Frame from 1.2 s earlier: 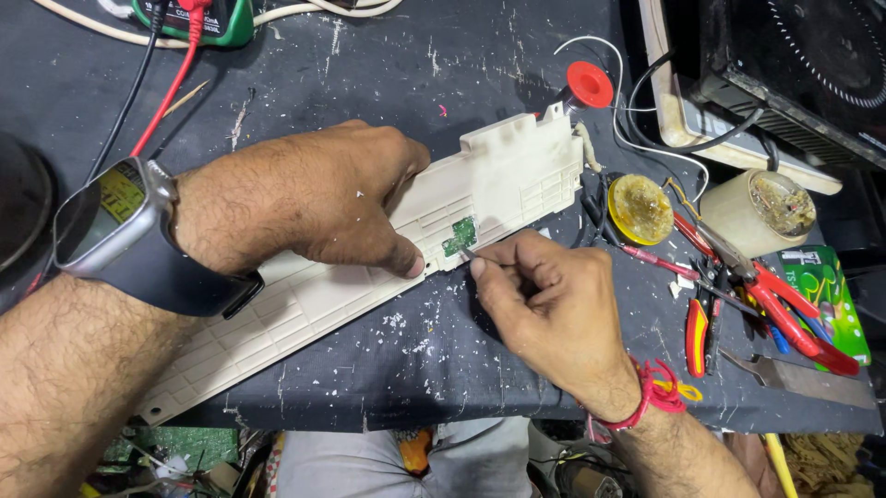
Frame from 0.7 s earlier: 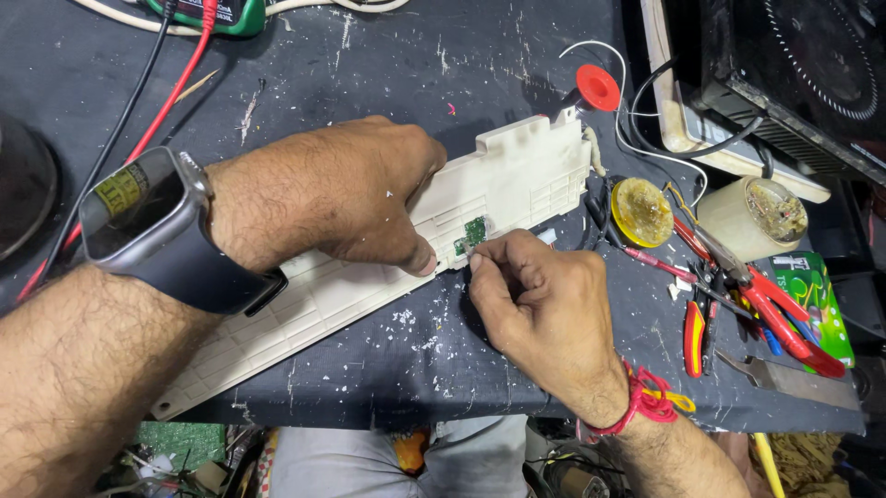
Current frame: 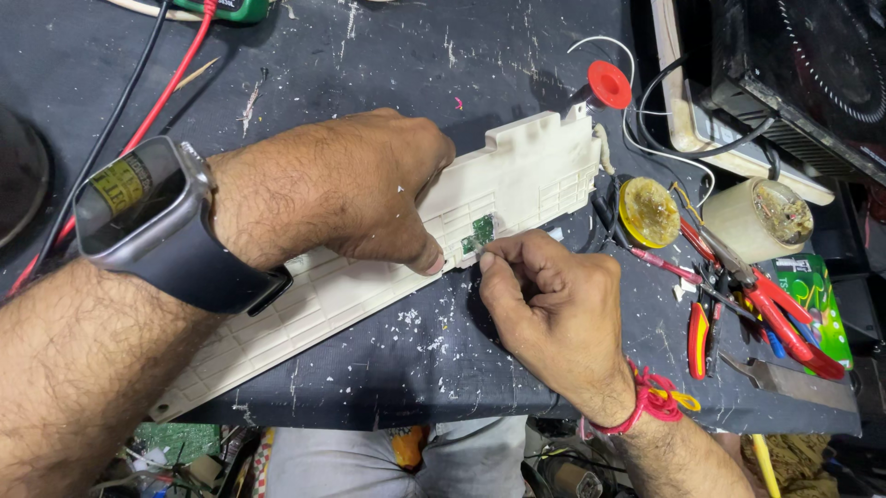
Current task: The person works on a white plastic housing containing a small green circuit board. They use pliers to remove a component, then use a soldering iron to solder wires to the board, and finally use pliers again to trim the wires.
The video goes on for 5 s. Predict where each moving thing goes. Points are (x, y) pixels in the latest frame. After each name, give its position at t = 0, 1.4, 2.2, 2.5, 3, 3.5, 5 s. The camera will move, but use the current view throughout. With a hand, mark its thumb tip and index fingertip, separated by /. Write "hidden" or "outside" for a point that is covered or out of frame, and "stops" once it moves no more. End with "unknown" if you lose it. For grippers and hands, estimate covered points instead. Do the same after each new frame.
white plastic housing with green circuit board: (371, 268) (370, 271) (336, 242) (319, 188) (308, 224) (293, 227) (294, 221)
thin metal blade: (482, 249) hidden (606, 280) hidden hidden hidden hidden
small red-handled screwdriver: (667, 266) (667, 266) (667, 266) (673, 263) (715, 259) (498, 262) (443, 252)
left hand: (426, 272)/(412, 201) (415, 264)/(396, 214) (405, 252)/(395, 186) (364, 224)/(381, 148) (455, 188)/(412, 167) (457, 191)/(411, 165) (463, 192)/(412, 176)
right hand: (491, 257)/(492, 257) (485, 266)/(503, 270) (610, 290)/(625, 284) (652, 292)/(664, 282) (709, 277)/(726, 273) (502, 280)/(507, 247) (478, 297)/(462, 256)

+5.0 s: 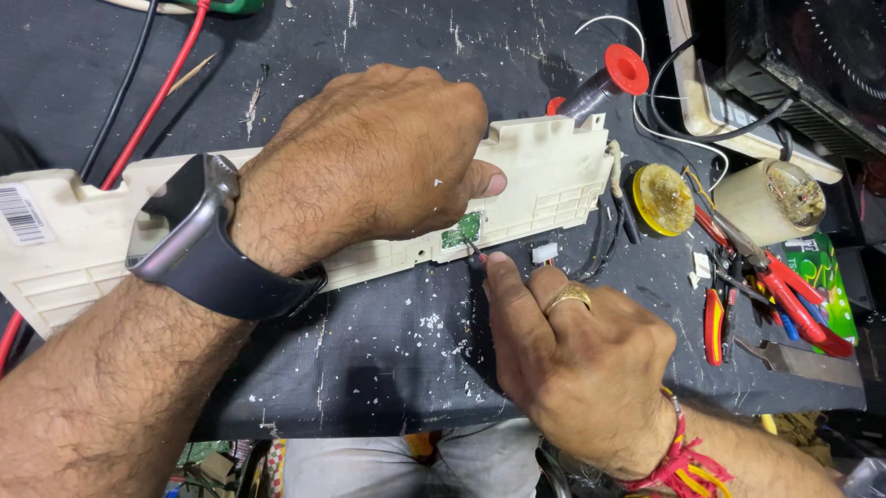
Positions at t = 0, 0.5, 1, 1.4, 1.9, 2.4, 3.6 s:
small red-handled screwdriver: (483, 259) (523, 265) (502, 242) (501, 240) (495, 245) (492, 245) (479, 268)
left hand: (492, 191)/(437, 174) (490, 194)/(436, 174) (489, 192)/(436, 175) (489, 193)/(435, 175) (492, 185)/(433, 174) (489, 171)/(437, 165) (484, 177)/(434, 153)
right hand: (508, 298)/(495, 258) (513, 274)/(512, 250) (507, 263)/(519, 248) (496, 254)/(518, 244) (488, 249)/(514, 245) (484, 249)/(502, 244) (465, 281)/(504, 280)

